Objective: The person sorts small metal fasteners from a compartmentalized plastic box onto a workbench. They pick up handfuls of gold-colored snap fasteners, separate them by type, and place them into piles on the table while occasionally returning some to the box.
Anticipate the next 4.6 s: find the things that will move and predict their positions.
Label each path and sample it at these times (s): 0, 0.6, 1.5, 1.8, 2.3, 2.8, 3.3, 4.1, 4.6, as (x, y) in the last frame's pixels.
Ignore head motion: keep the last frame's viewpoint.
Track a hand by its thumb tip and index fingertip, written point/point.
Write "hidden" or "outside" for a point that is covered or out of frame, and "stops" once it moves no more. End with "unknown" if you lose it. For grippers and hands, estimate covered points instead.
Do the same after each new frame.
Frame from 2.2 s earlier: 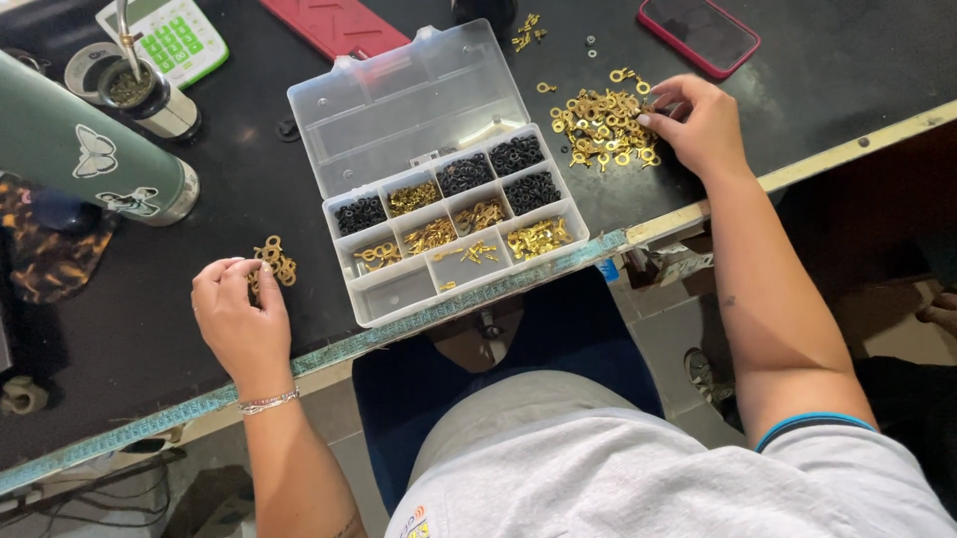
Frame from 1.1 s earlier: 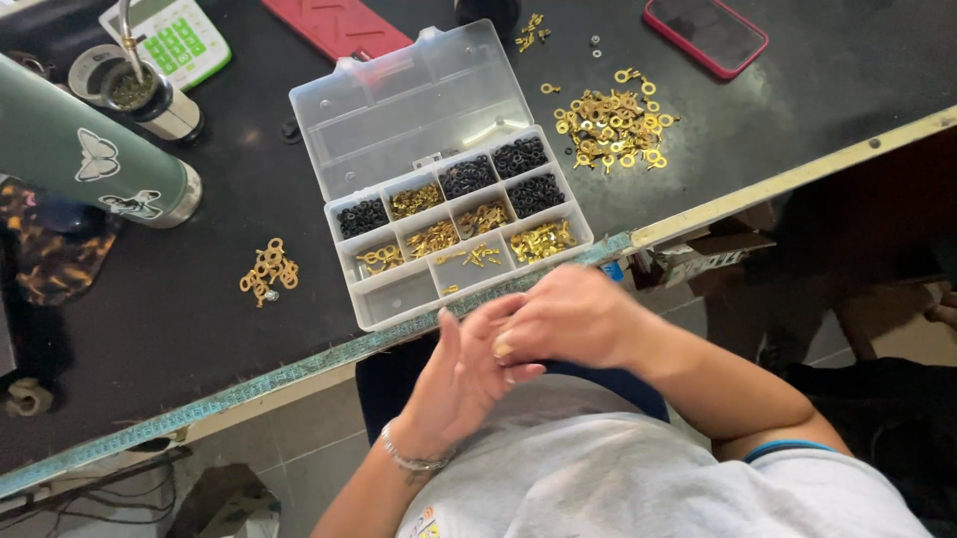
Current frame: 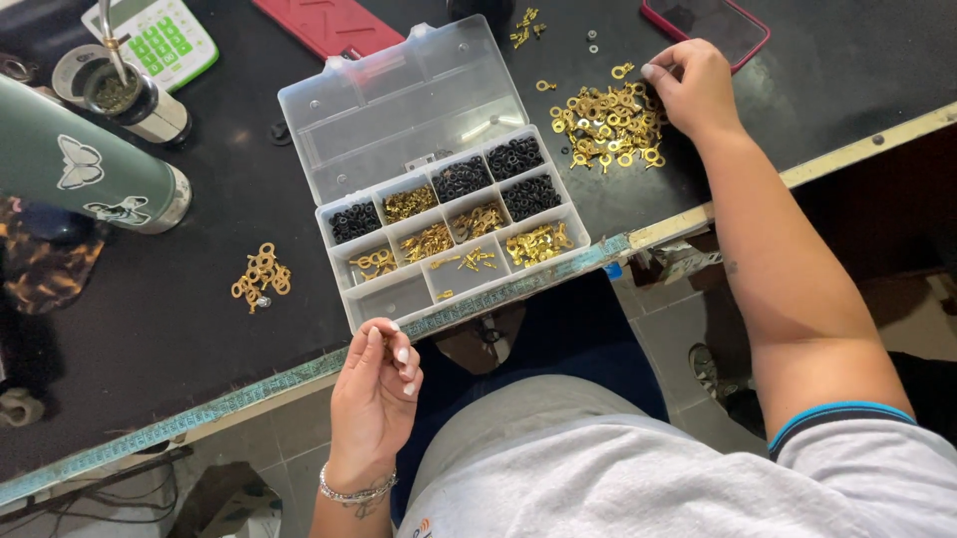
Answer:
gold ring terminal: (621, 72) (621, 72) (621, 72) (621, 72) (621, 72) (621, 67) (600, 46) hidden hidden
gold ring terminal: hidden hidden (657, 49) (589, 48) (589, 48) (589, 48) (589, 48) hidden hidden
left hand: (378, 334)/(393, 332) (385, 339)/(397, 341) (400, 340)/(410, 342) (401, 341)/(411, 343) (392, 342)/(403, 343) (394, 343)/(404, 345) (423, 334)/(443, 341) (493, 328)/(515, 335) (521, 320)/(541, 327)
right hand: (641, 74)/(647, 74) (624, 85)/(627, 78) (670, 36)/(676, 38) (653, 51)/(657, 47) (625, 70)/(628, 66) (632, 60)/(633, 54) (612, 63)/(611, 63) (574, 39)/(594, 32) (584, 45)/(593, 40)

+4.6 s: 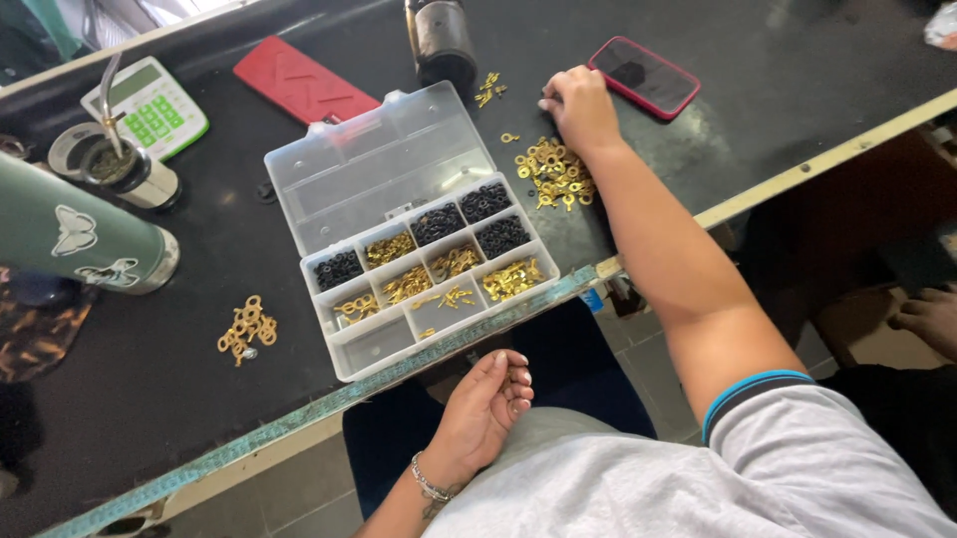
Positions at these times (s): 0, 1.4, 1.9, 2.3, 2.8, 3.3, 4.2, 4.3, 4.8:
left hand: (502, 356)/(522, 363) (219, 305)/(231, 313) (248, 310)/(252, 301) (247, 312)/(240, 297) (427, 336)/(427, 320) (289, 319)/(302, 330) (243, 322)/(234, 311) stops
right hand: (542, 104)/(550, 99) (597, 173)/(595, 160) (596, 153)/(591, 147) (603, 140)/(598, 142) (537, 250)/(532, 250) (541, 259)/(530, 262) (553, 157)/(546, 142) (552, 153)/(548, 145) (556, 147)/(555, 145)

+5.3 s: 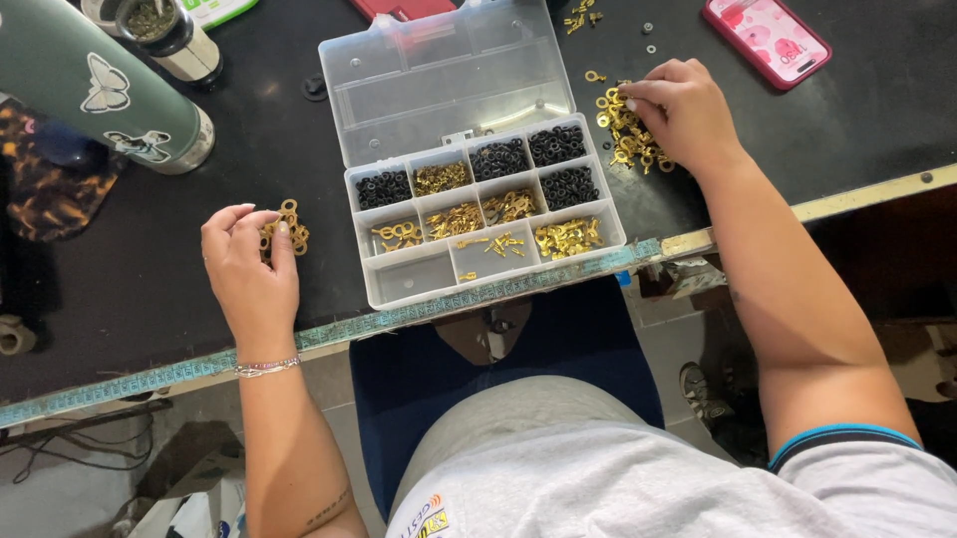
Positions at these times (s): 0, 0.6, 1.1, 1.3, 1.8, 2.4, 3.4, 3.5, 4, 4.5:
gold ring terminal: hidden hidden hidden (629, 103) (664, 78) (448, 325) hidden hidden hidden hidden
left hand: (277, 228)/(274, 217) (278, 228)/(277, 217) (277, 228)/(277, 219) (277, 227)/(278, 218) (273, 231)/(274, 223) (422, 280)/(454, 281) (291, 210)/(276, 208) (287, 207)/(271, 205) (417, 288)/(436, 264) (331, 264)/(341, 237)
right hand: (637, 99)/(625, 90) (626, 109)/(621, 94) (619, 113)/(621, 102) (631, 100)/(631, 98) (669, 77)/(660, 85) (483, 317)/(478, 282) (620, 105)/(617, 99) (618, 104)/(619, 98) (544, 221)/(544, 227) (462, 280)/(458, 264)

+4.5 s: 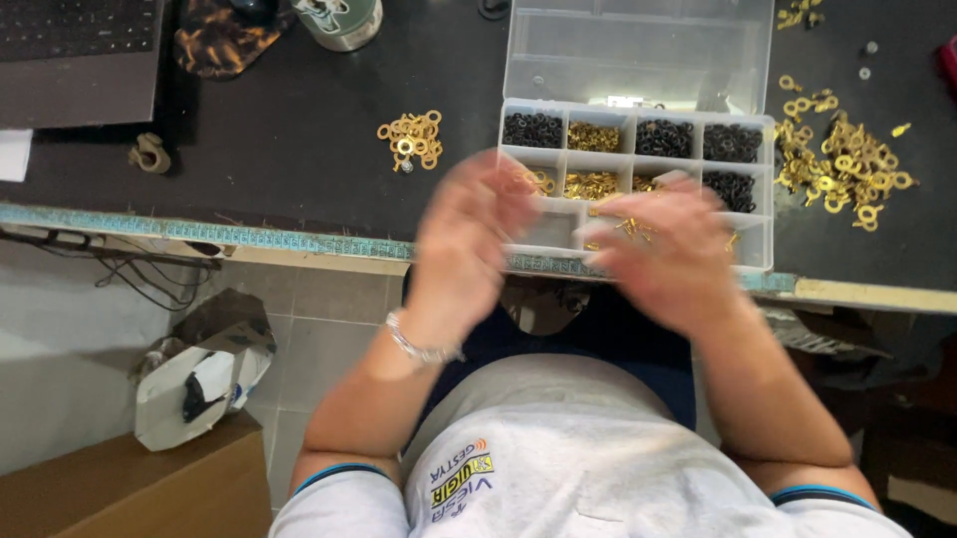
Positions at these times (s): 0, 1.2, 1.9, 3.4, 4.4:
small shiny gold terminal: hidden (769, 134) (738, 219) hidden hidden
left hand: (486, 186)/(502, 163) (407, 124)/(411, 98) (403, 125)/(410, 101) (404, 125)/(409, 105) (410, 127)/(418, 111)
right hand: (598, 247)/(605, 230) (773, 141)/(777, 129) (761, 214)/(761, 210) (764, 238)/(780, 224) (764, 240)/(762, 231)

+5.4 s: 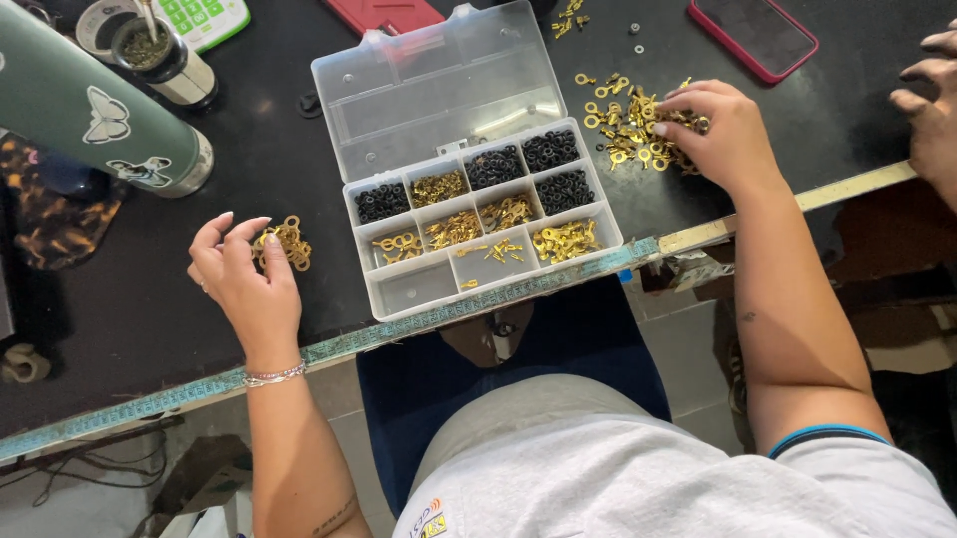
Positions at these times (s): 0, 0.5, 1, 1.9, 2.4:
gold ring terminal: hidden hidden hidden (677, 92) (590, 251)
left hand: (269, 241)/(266, 224) (266, 238)/(266, 225) (265, 239)/(270, 230) (552, 276)/(575, 256) (565, 202)/(635, 181)
right hand: (662, 126)/(660, 110) (676, 107)/(677, 105) (646, 136)/(645, 107) (677, 94)/(678, 95) (604, 262)/(593, 250)

